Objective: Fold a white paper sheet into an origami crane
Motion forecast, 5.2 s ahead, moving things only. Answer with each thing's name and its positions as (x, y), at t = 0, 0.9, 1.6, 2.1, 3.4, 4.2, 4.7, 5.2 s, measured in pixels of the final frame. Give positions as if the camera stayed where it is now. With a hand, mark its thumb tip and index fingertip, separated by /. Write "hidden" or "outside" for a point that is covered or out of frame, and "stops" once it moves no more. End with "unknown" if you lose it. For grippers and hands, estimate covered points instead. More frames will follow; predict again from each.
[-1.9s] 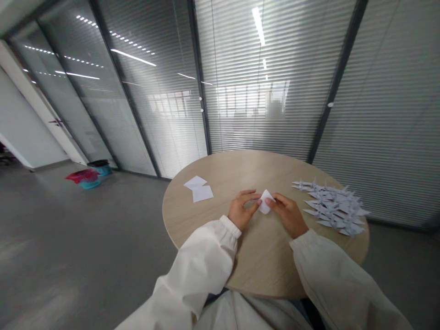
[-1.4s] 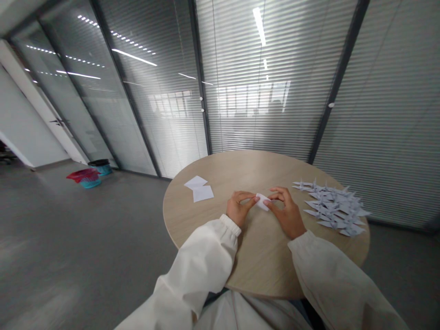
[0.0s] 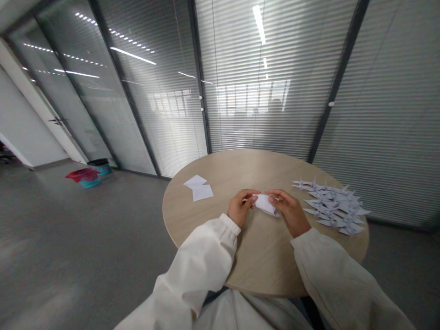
folded white origami paper: (265, 204) (262, 202) (261, 200) (260, 194) stops
left hand: (258, 197)/(261, 195) (254, 194)/(255, 195) (255, 194)/(253, 186) (257, 196)/(251, 185) (254, 192)/(250, 184) (255, 195)/(252, 190) (257, 198)/(257, 187) (257, 196)/(258, 192)

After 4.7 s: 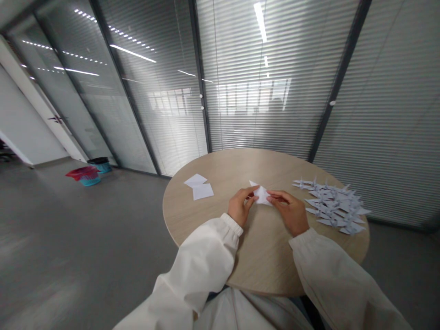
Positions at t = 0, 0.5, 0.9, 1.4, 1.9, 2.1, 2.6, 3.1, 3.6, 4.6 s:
folded white origami paper: (261, 194) (263, 196) (263, 196) (263, 199) (261, 198) (262, 199) (262, 202) (266, 201) (263, 201) (264, 207)
left hand: (258, 198)/(259, 187) (258, 197)/(259, 192) (261, 200)/(259, 190) (261, 197)/(259, 195) (261, 198)/(259, 192) (261, 197)/(260, 195) (261, 197)/(261, 196) (264, 205)/(264, 190) (258, 199)/(260, 189) (266, 200)/(265, 204)
right hand: (270, 198)/(268, 193) (271, 198)/(269, 193) (272, 198)/(269, 194) (269, 199)/(267, 195) (267, 201)/(262, 199) (269, 200)/(265, 199) (268, 199)/(266, 202) (270, 200)/(268, 199) (272, 200)/(265, 195) (269, 201)/(266, 199)

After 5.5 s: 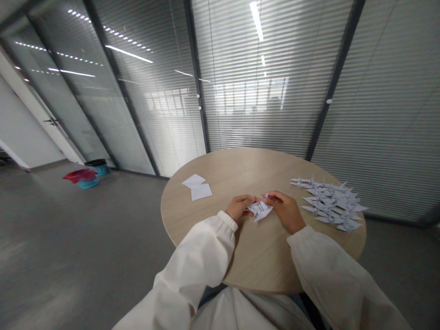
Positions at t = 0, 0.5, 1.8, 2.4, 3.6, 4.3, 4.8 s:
folded white origami paper: (260, 210) (265, 216) (267, 212) (261, 197) (258, 195) (259, 194) (261, 191)
left hand: (257, 196)/(260, 202) (263, 208)/(259, 208) (261, 200)/(264, 201) (260, 201)/(256, 195) (254, 195)/(252, 191) (254, 196)/(252, 192) (247, 191)/(243, 189)
right hand: (264, 199)/(262, 196) (263, 201)/(261, 200) (267, 196)/(266, 198) (269, 193)/(270, 193) (268, 195)/(266, 192) (266, 197)/(265, 192) (269, 195)/(269, 186)

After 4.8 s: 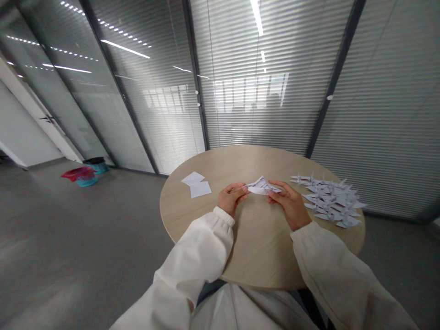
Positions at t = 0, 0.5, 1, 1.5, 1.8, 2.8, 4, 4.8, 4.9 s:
left hand: (247, 187)/(244, 185) (255, 191)/(253, 178) (255, 191)/(253, 184) (253, 190)/(252, 185) (251, 189)/(251, 185) (249, 188)/(249, 184) (248, 190)/(248, 183) (248, 193)/(249, 189) (248, 192)/(249, 189)

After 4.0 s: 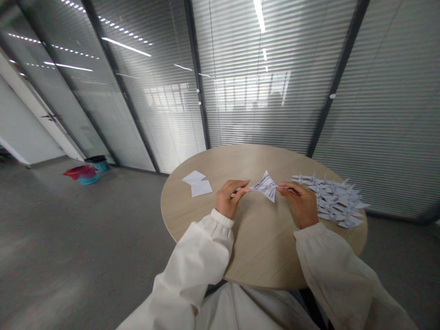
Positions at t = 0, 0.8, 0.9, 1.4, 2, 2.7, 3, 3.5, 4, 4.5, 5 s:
folded white origami paper: (266, 187) (264, 188) (264, 188) (262, 188) (259, 186) (260, 188) (261, 191) (260, 192) (261, 194) (263, 198) (266, 197)
left hand: (249, 190)/(250, 183) (250, 193)/(251, 189) (250, 193)/(251, 189) (252, 191)/(252, 186) (248, 187)/(249, 186) (251, 189)/(251, 188) (257, 192)/(254, 191) (256, 192)/(256, 189) (257, 195)/(257, 193) (260, 200)/(262, 198) (255, 192)/(260, 191)
right hand: (279, 188)/(278, 185) (277, 189)/(276, 186) (277, 189)/(276, 186) (276, 190)/(275, 186) (276, 189)/(276, 188) (274, 191)/(273, 187) (271, 194)/(269, 193) (268, 195)/(266, 194) (268, 196)/(264, 195) (266, 199)/(264, 199) (279, 188)/(273, 178)

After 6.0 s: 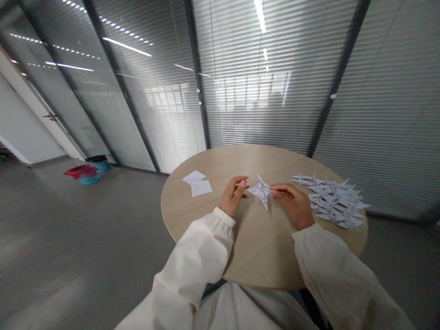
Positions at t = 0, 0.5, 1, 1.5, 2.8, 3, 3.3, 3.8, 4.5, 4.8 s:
left hand: (245, 183)/(247, 179) (254, 192)/(255, 186) (252, 191)/(253, 185) (252, 191)/(253, 186) (254, 192)/(254, 184) (253, 190)/(254, 185) (252, 189)/(254, 187) (255, 191)/(252, 190) (251, 188)/(253, 186) (251, 187)/(253, 185)

